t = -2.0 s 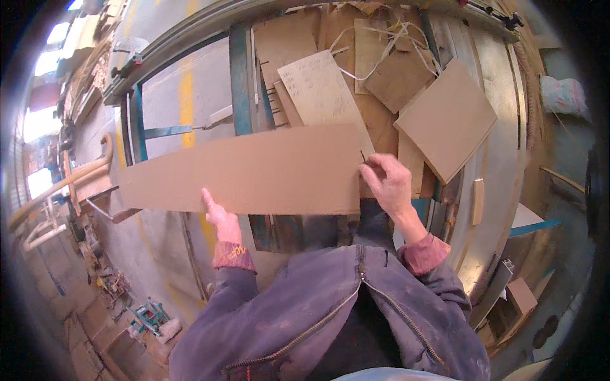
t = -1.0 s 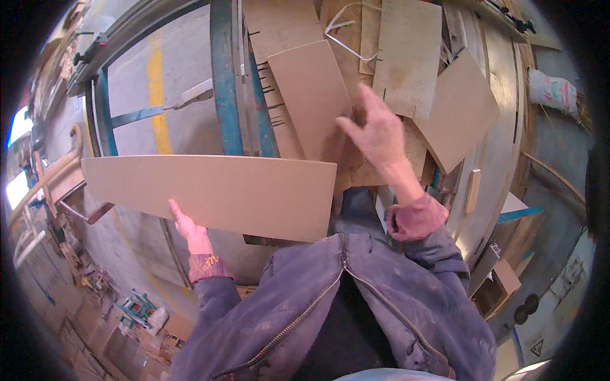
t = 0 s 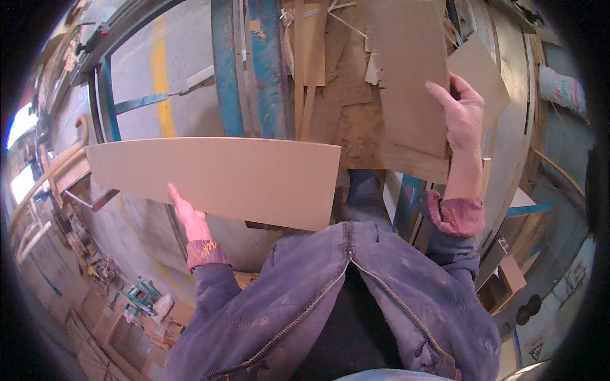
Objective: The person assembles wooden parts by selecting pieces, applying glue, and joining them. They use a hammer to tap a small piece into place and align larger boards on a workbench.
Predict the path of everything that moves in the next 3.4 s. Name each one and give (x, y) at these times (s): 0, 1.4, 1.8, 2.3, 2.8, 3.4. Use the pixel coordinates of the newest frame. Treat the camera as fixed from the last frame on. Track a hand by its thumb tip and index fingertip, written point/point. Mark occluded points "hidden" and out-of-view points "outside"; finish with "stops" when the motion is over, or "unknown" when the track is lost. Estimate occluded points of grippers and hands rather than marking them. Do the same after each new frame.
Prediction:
long MDF board: (202, 177) (206, 149) (207, 144) stops
stack of brown fiberboard panels: (412, 84) (386, 48) (386, 48) (386, 48) hidden hidden
small flat wood piece: hidden (312, 51) (312, 51) (321, 31) hidden hidden
left hand: (168, 187)/(181, 177) (197, 192)/(198, 190) (207, 211)/(210, 208) (216, 213)/(218, 211) (218, 221)/(219, 216) (167, 246)/(169, 242)
right hand: (430, 84)/(432, 71) (334, 87)/(336, 68) (329, 71)/(335, 64) (338, 59)/(340, 51) (344, 69)/(354, 53) (125, 226)/(116, 216)

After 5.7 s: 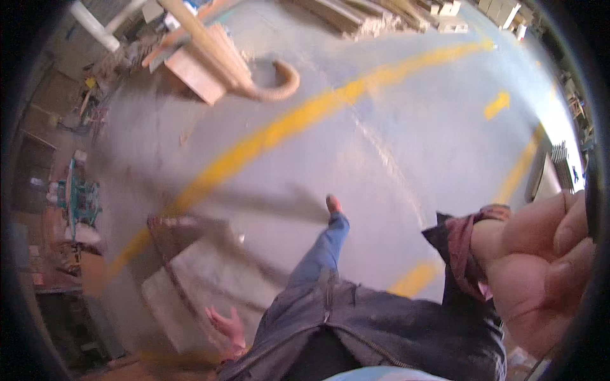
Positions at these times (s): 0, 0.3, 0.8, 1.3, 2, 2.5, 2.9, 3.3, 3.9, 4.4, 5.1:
left hand: (232, 312)/(211, 308) (268, 205)/(253, 195) (324, 74)/(317, 68) (316, 40)/(312, 41) (280, 4)/(278, 6) (296, 6)/(294, 9) (298, 6)/(298, 9) outside/(299, 2) outside outside outside

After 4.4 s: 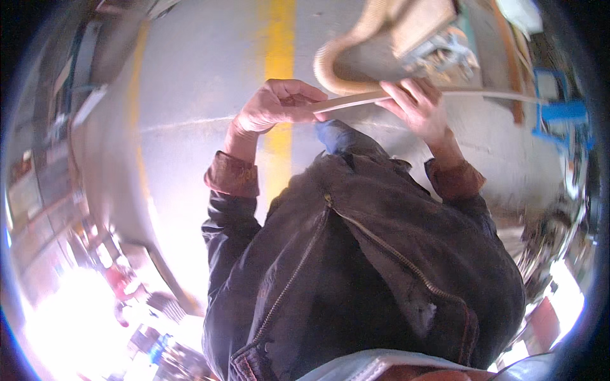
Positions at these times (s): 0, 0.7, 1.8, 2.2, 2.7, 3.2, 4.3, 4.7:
long thin wooden strip: (448, 91) (271, 128) (466, 293) (461, 285) (465, 285) (465, 285) hidden hidden
left hand: (306, 119)/(323, 98) (172, 125)/(179, 108) (538, 291)/(560, 279) (566, 273)/(576, 278) (551, 229)/(559, 221) (558, 216)/(563, 205) (543, 185)/(542, 174) (526, 181)/(525, 175)
right hand: (381, 102)/(385, 84) (267, 122)/(251, 108) (434, 278)/(439, 277) (440, 275)/(440, 281) (451, 247)/(449, 251) (464, 234)/(462, 234) (484, 203)/(481, 206) (479, 204)/(477, 209)

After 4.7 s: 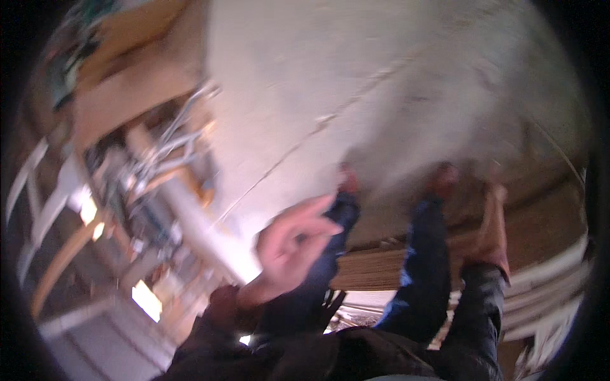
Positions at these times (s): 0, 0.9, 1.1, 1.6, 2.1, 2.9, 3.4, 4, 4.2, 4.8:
short pale wooden strip: (468, 197) (218, 257) (201, 280) (209, 300) (417, 156) (580, 216) hidden hidden hidden hidden
left hand: (317, 231)/(314, 201) (201, 347)/(182, 336) (169, 323)/(154, 320) (236, 306)/(235, 301) (412, 229)/(418, 226) (566, 234)/(579, 224) unknown
right hand: (488, 177)/(492, 187) (239, 345)/(237, 338) (163, 333)/(157, 324) (277, 311)/(285, 300) (490, 192)/(494, 196) (530, 194)/(532, 186) (586, 209)/(583, 204) (578, 159)/(572, 166) (578, 164)/(571, 168) unknown

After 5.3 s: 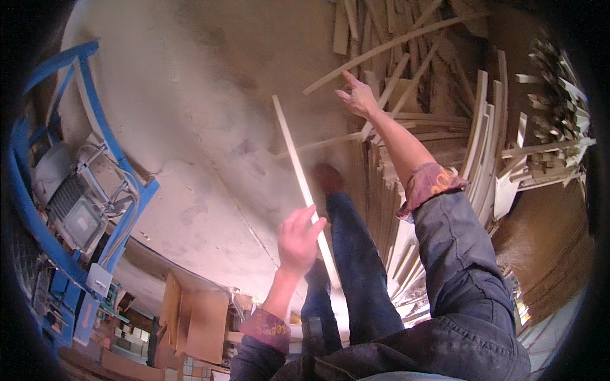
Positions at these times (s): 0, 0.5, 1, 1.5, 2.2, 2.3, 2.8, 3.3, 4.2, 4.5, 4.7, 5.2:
short pale wooden strip: (305, 190) (299, 207) (285, 315) outside hidden hidden hidden hidden hidden hidden hidden hidden
long slightly bowed wooden strip: (393, 43) (396, 71) (380, 243) (217, 321) outside outside outside outside (346, 374) (341, 377) (335, 374) (319, 374)
left hand: (313, 231)/(322, 221) (311, 236)/(314, 223) (312, 323)/(299, 320) outside outside outside outside (317, 380)/outside (324, 372)/(325, 372) (321, 374)/(322, 373) (318, 372)/(319, 371) (304, 372)/(304, 371)
right hand: (334, 92)/(343, 71) (331, 115)/(345, 104) (350, 313)/(360, 302) (365, 368)/(351, 370) (300, 343)/(288, 340) (280, 357)/(270, 355) outside outside/(311, 380) (322, 372)/(323, 372) (319, 375)/(320, 374) (316, 372)/(317, 372) (302, 372)/(302, 372)

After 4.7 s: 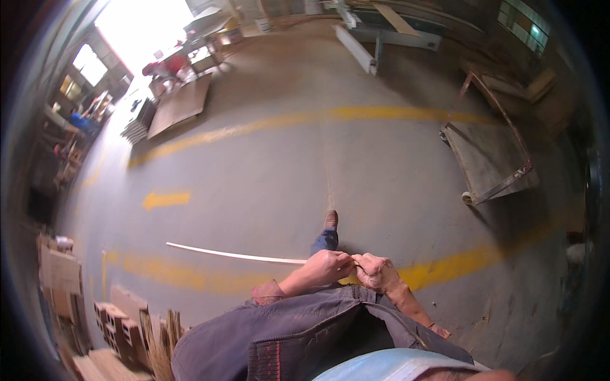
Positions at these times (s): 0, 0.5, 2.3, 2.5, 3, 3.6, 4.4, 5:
long slightly bowed wooden strip: (262, 258) (348, 89) (441, 21) (434, 19) (424, 12) (420, 6) (399, 4) outside
left hand: (350, 266)/(344, 264) (412, 130)/(410, 131) (442, 20)/(441, 23) (444, 25)/(443, 26) (448, 25)/(447, 26) (438, 13)/(436, 15) (421, 5)/(420, 7) (422, 4)/(420, 4)
right hand: (357, 268)/(354, 257) (418, 134)/(419, 126) (449, 26)/(447, 23) (446, 23)/(444, 21) (449, 23)/(449, 24) (439, 13)/(438, 14) (421, 5)/(420, 5) (423, 3)/(422, 3)

